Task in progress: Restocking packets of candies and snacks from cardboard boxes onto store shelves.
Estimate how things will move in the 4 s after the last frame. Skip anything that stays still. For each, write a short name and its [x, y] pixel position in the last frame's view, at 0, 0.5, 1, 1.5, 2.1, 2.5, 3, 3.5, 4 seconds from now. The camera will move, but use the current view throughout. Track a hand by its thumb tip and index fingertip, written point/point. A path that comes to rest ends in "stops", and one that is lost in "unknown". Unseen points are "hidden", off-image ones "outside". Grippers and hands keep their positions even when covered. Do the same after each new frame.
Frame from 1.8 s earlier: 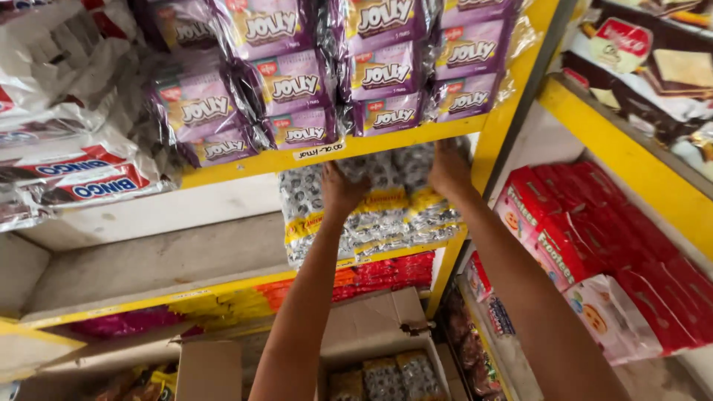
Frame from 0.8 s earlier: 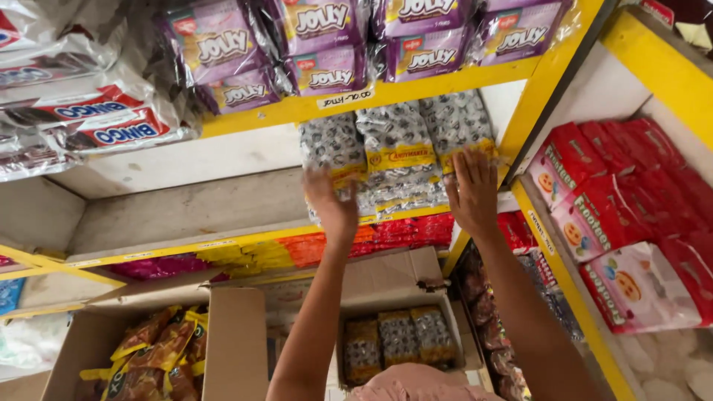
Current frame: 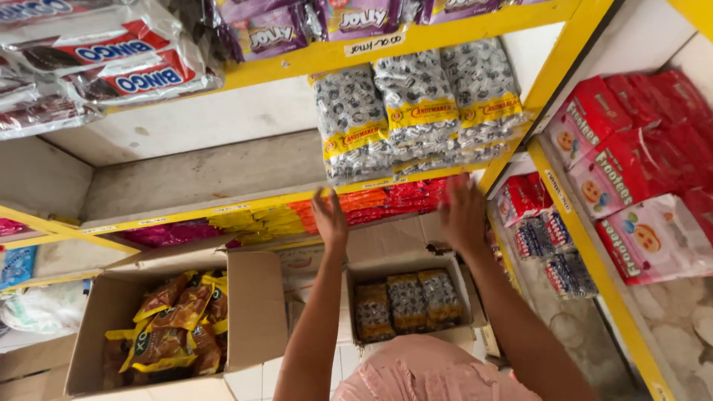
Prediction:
silver candy bag with yellow ends: [372, 312] [372, 312] [372, 312] [372, 312] [372, 312] [382, 322] [386, 313] [395, 298] [387, 283]
silver candy bag with yellow ends: [407, 301] [407, 301] [407, 301] [407, 301] [407, 301] [412, 310] [412, 299] [440, 277] [447, 279]
left hand: [335, 193]/[324, 190] [373, 322]/[374, 326] [361, 340]/[362, 340] [374, 343]/[377, 341] [385, 340]/[376, 332] [382, 336]/[369, 336] [393, 332]/[386, 333] [385, 317]/[386, 303] [379, 306]/[384, 288]
right hand: [441, 203]/[452, 178] [405, 324]/[399, 321] [417, 367]/[420, 364] [423, 354]/[425, 353] [426, 328]/[430, 329] [415, 331]/[427, 323] [413, 317]/[418, 320] [458, 306]/[450, 291] [470, 302]/[458, 277]

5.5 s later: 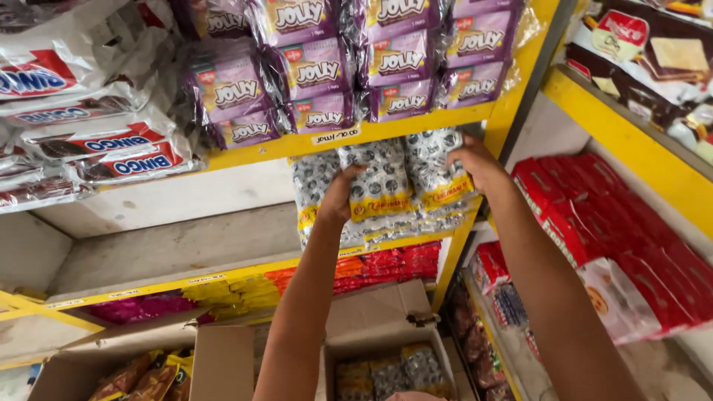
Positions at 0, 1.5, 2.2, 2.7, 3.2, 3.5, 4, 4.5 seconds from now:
silver candy bag with yellow ends: [437, 167] [429, 192] [429, 192] hidden hidden hidden hidden hidden
silver candy bag with yellow ends: [354, 383] [354, 383] [354, 383] [354, 383] [354, 383] [354, 383] outside outside
silver candy bag with yellow ends: [423, 370] [423, 370] [423, 370] [423, 370] [423, 370] [423, 370] [441, 392] [441, 389]
left hand: [362, 170]/[366, 161] [362, 353]/[361, 346] outside outside outside outside outside outside
right hand: [448, 162]/[444, 143] [414, 348]/[418, 349] outside outside outside outside outside outside

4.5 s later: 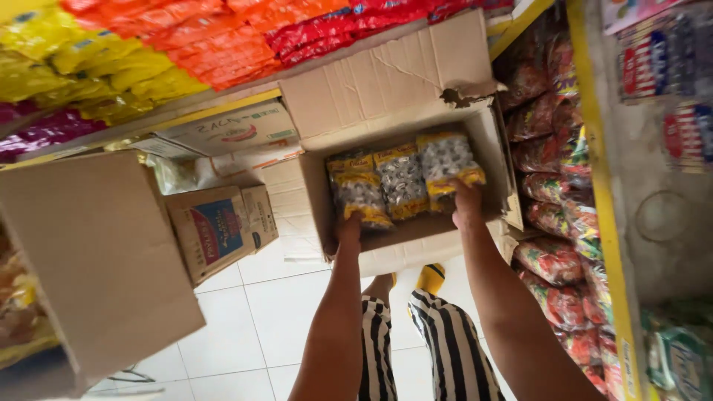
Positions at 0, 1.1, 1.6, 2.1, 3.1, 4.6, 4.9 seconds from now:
silver candy bag with yellow ends: [361, 199] outside outside outside outside hidden hidden
silver candy bag with yellow ends: [449, 163] outside outside outside outside hidden hidden
left hand: [360, 213]/[357, 212] outside/[556, 377] [391, 358]/[452, 349] [434, 381]/[475, 362] outside/[386, 363] unknown
right hand: [452, 180]/[457, 174] [470, 344]/[435, 302] [550, 336]/[476, 312] [543, 335]/[501, 295] [640, 359]/[609, 309] unknown

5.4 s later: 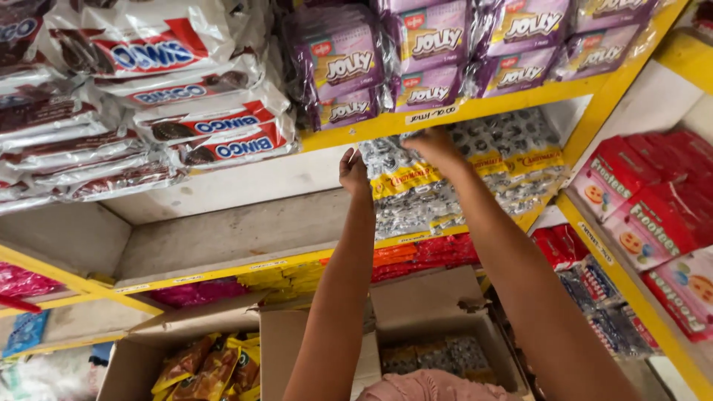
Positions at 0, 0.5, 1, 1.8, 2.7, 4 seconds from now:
left hand: [359, 156]/[351, 147] [354, 152]/[351, 150] [356, 210]/[360, 198] [376, 140]/[379, 135] [356, 183]/[357, 173] outside
right hand: [405, 141]/[410, 121] [414, 204]/[394, 183] [412, 201]/[395, 177] [415, 221]/[415, 189] [423, 229]/[412, 204] outside

